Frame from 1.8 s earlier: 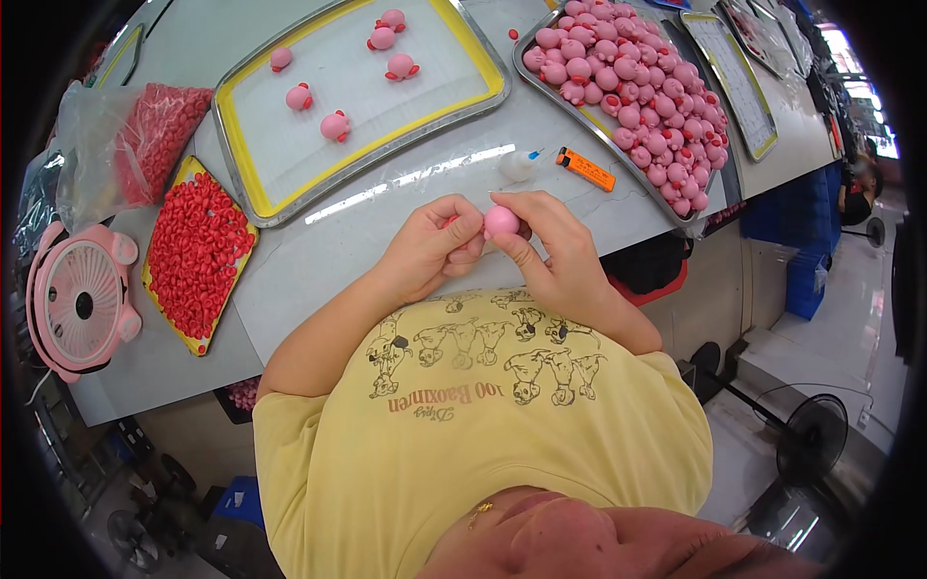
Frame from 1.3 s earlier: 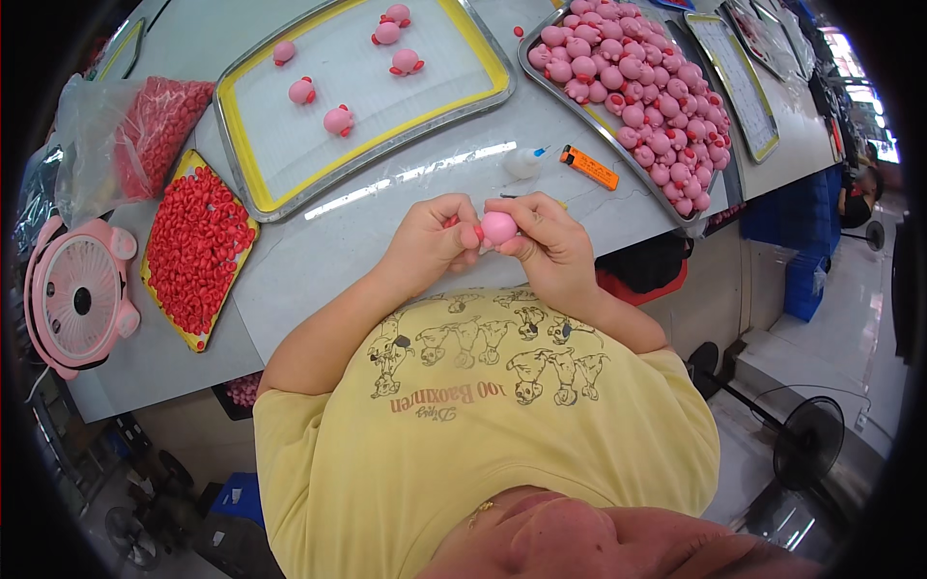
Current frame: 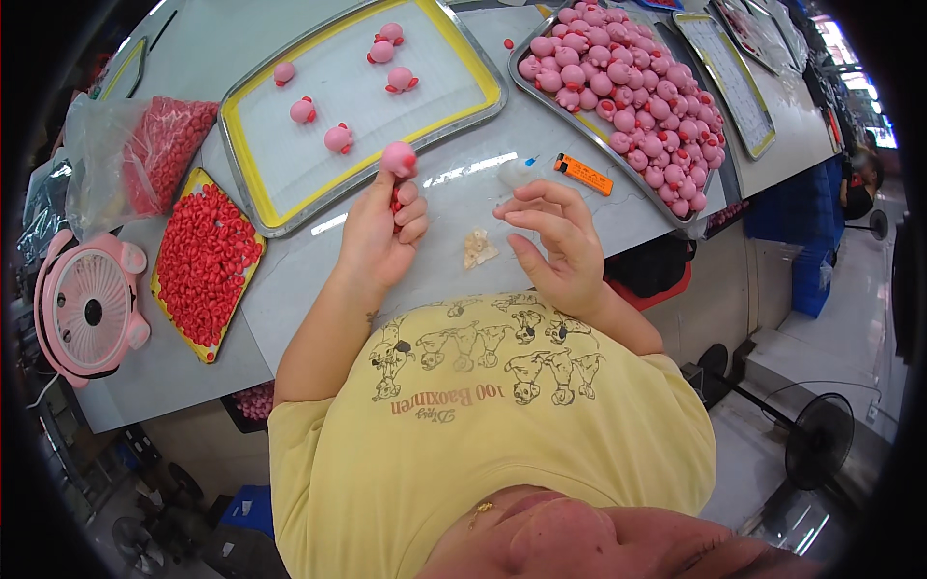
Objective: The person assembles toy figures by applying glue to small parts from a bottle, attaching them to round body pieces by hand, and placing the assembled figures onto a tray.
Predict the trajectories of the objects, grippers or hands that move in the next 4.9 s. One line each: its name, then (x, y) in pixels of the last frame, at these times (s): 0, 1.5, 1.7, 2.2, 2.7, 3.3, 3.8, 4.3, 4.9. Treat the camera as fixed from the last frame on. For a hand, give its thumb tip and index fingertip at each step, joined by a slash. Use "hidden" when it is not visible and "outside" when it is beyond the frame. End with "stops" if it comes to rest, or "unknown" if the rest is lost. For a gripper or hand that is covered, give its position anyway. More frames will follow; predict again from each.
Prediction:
pink round toy figure: (398, 159) (367, 86) stops
glue bottle with blue nozzle: (514, 172) (547, 216) (550, 222) (540, 235) (538, 234) (542, 234) (569, 202) (522, 164) (522, 164)
handful of small red parts: (395, 203) hidden (417, 218) (424, 220) (421, 229) (430, 220) (437, 212) stops
left hand: (385, 161)/(411, 166) (441, 205)/(454, 190) (446, 205)/(460, 190) (456, 219)/(453, 193) (459, 220)/(461, 195) (454, 216)/(458, 192) (466, 208)/(467, 185) (469, 213)/(462, 192) (474, 219)/(470, 197)
right hand: (507, 243)/(508, 218) (526, 229)/(541, 204) (528, 227)/(545, 207) (514, 241)/(535, 217) (510, 239)/(536, 216) (513, 239)/(535, 217) (550, 203)/(568, 188) (562, 157)/(577, 139) (627, 117)/(643, 100)

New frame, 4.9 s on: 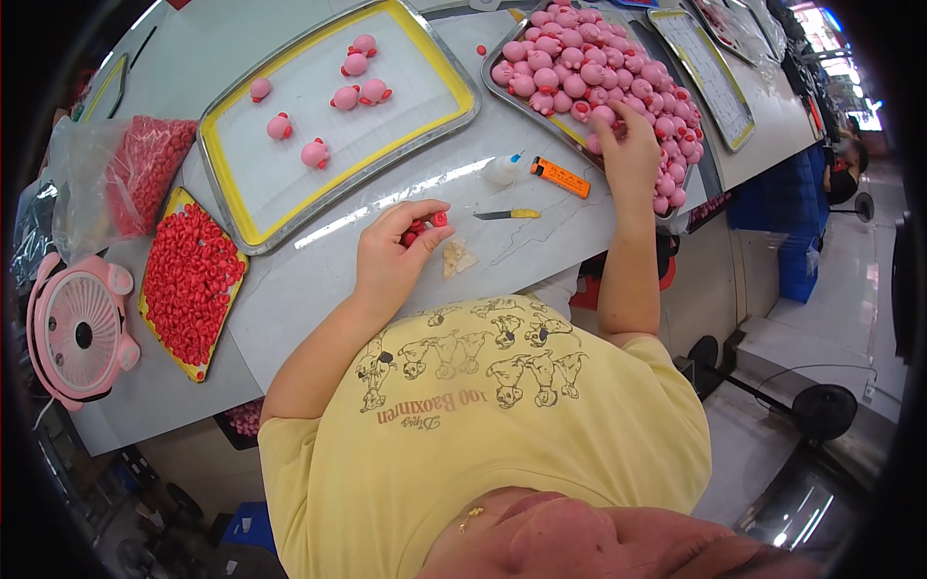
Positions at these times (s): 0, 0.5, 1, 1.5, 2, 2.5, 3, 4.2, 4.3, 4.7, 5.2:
pink round toy figure: (603, 119) (489, 227) (463, 243) (467, 244) (463, 224) (444, 164) stops
glue bottle with blue nozzle: (501, 171) (501, 171) (501, 171) (501, 171) (501, 171) (501, 171) (490, 171) (515, 244) stops
small red plastic part: (439, 220) (441, 230) (442, 249) (448, 250) hidden hidden hidden hidden hidden hidden hidden
left hand: (448, 231)/(443, 208) (447, 245)/(447, 218) (434, 253)/(444, 227) (443, 250)/(445, 230) (440, 231)/(442, 223) (398, 201)/(412, 198) (413, 210)/(431, 209) (428, 229)/(433, 201) stops
right hand: (599, 118)/(616, 100) (492, 241)/(489, 201) (463, 259)/(463, 228) (469, 262)/(463, 233) (471, 253)/(470, 217) (485, 232)/(482, 210) (477, 186)/(491, 157) (482, 256)/(502, 231) stops

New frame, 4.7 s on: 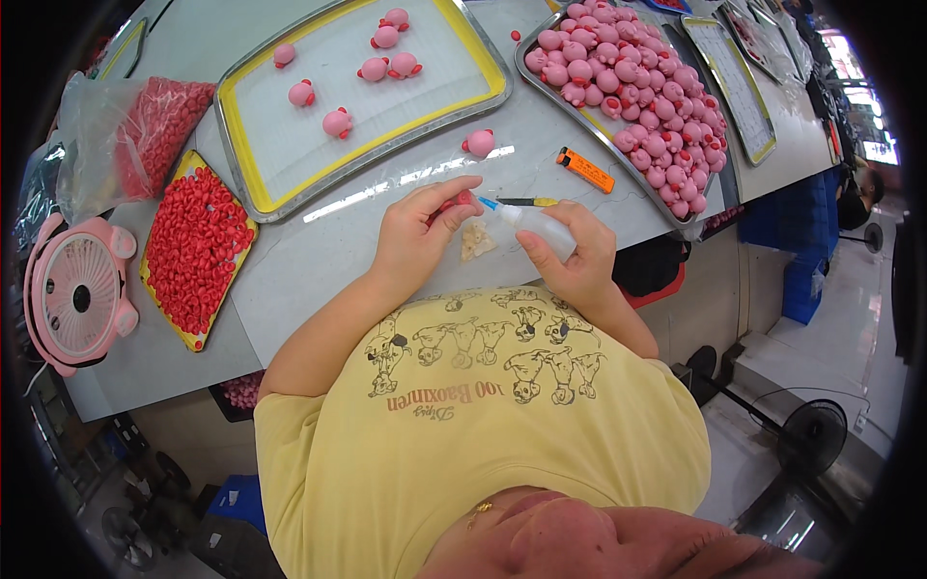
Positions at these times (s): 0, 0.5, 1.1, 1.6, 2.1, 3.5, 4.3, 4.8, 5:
pink round toy figure: hidden hidden hidden hidden (642, 133) (496, 227) (505, 222) (453, 161) (405, 134)
glue bottle with blue nozzle: (542, 230) (548, 231) (585, 204) (541, 166) stops
handful of small red parts: (439, 211) hidden hidden (452, 197) (456, 210) (456, 224) (440, 227) (430, 228) (399, 214)
small red plastic part: (465, 197) (466, 202) (467, 185) (475, 185) (481, 202) hidden (487, 221) hidden hidden
left hand: (467, 207)/(473, 180) (470, 211)/(478, 182) (471, 193)/(477, 167) (481, 193)/(485, 174) (484, 213)/(490, 196) (481, 235)/(474, 204) (483, 232)/(486, 209) (439, 168)/(456, 169) (388, 149)/(410, 148)
right hand: (518, 237)/(541, 219) (525, 239)/(542, 217) (558, 206)/(575, 190) (585, 156)/(596, 136) (636, 141)/(645, 115) (495, 248)/(500, 217) (501, 232)/(508, 218) (495, 197)/(494, 158) (473, 173)/(467, 139)

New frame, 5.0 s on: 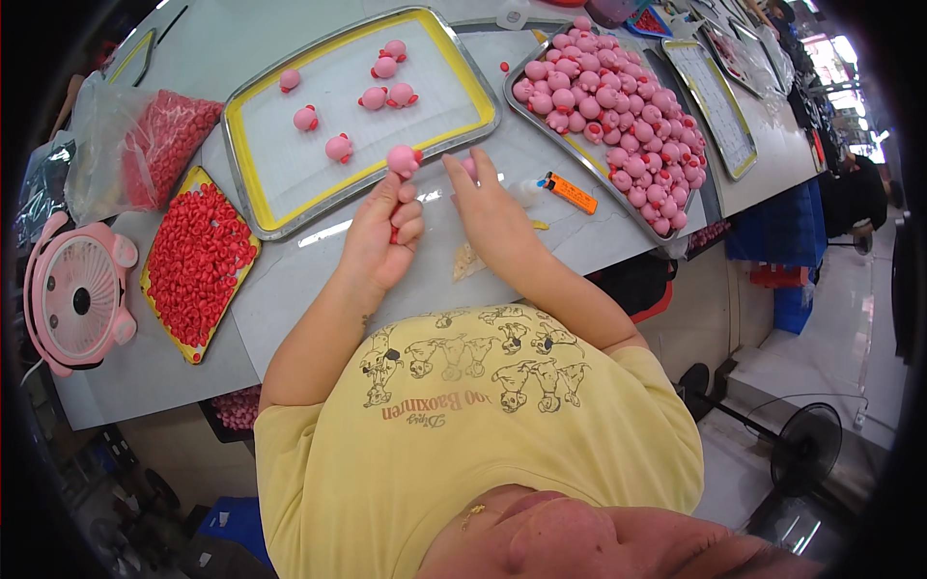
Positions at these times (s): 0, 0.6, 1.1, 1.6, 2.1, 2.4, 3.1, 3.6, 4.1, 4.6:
pink round toy figure: (469, 168) (396, 124) stops
pink round toy figure: (403, 159) (358, 131) stops
glue bottle with blue nozzle: (523, 191) (521, 193) (519, 195) (510, 220) (537, 231) (533, 238) (572, 225) (546, 224) (534, 225) (536, 232)
handful of small red parts: (395, 232) (403, 254) (404, 227) (405, 228) (410, 233) (413, 235) (438, 232) (429, 233) (420, 235) (411, 236)
small red plastic part: hidden hidden hidden hidden (446, 218) (449, 220) (500, 115) stops
left hand: (387, 173)/(406, 173) (408, 213)/(422, 200) (426, 217)/(433, 198) (431, 218)/(439, 203) (442, 230)/(445, 208) (447, 237)/(446, 208) (457, 195)/(464, 191) (425, 220)/(442, 245) (430, 222)/(454, 221) (438, 227)/(448, 212)
right hand: (462, 196)/(456, 165) (460, 205)/(452, 162) (506, 212)/(527, 181) (494, 237)/(501, 202) (511, 242)/(525, 215) (517, 245)/(530, 214) (585, 224)/(579, 209) (551, 221)/(545, 204) (529, 222)/(532, 203) (527, 230)/(533, 213)

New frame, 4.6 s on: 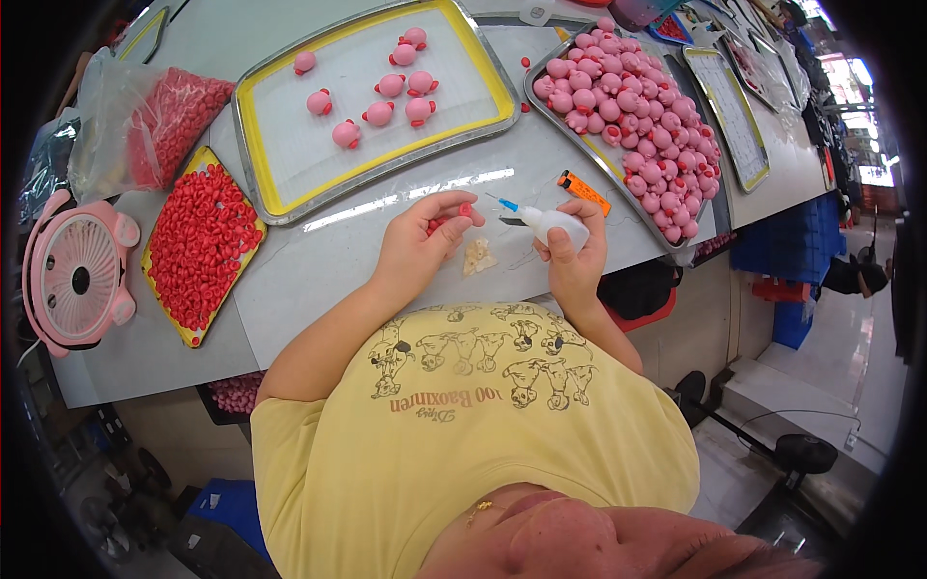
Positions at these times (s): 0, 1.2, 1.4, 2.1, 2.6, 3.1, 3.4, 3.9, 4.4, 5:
pink round toy figure: hidden hidden hidden hidden (650, 169) (585, 169) (572, 153) (606, 194) (506, 230) (489, 243)
glue bottle with blue nozzle: (558, 229) (548, 245) (545, 244) (547, 186) stops
small red plastic part: (466, 210) (468, 217) (461, 216) (480, 205) (476, 209) (475, 216) (477, 216) (474, 222) (475, 229) hidden
left hand: (464, 217)/(474, 202) (466, 224)/(473, 205) (460, 223)/(468, 204) (480, 217)/(482, 196) (476, 219)/(479, 198) (476, 225)/(478, 204) (478, 228)/(481, 207) (475, 235)/(478, 212) (476, 240)/(481, 216) (468, 242)/(471, 204)
right hand: (556, 226)/(560, 210) (527, 241)/(549, 219) (523, 243)/(541, 221) (541, 189)/(555, 165) (656, 175)/(665, 153) (601, 189)/(605, 168) (585, 169)/(587, 143) (588, 198)/(597, 175) (503, 246)/(504, 210) (490, 254)/(485, 228)

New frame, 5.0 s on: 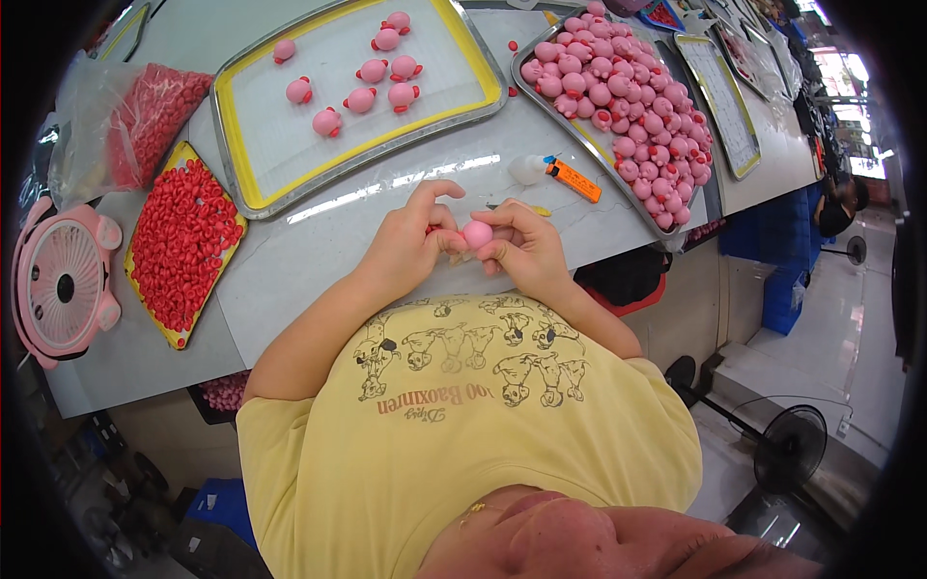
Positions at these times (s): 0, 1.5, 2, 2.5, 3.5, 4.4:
pink round toy figure: (477, 234) (343, 82) stops
glue bottle with blue nozzle: (527, 169) (527, 169) (498, 197) (495, 235) (540, 210) (536, 230)
handful of small red parts: hidden (421, 250) (421, 260) hidden hidden (425, 216)
left hand: (455, 237)/(457, 196) (434, 203)/(447, 201) (436, 219)/(450, 216) (382, 261)/(410, 249) (452, 208)/(465, 199) (457, 215)/(454, 192)
right hand: (480, 249)/(473, 222) (538, 196)/(568, 169) (488, 210)/(498, 181) (451, 277)/(463, 231) (538, 216)/(547, 198) (517, 235)/(542, 215)

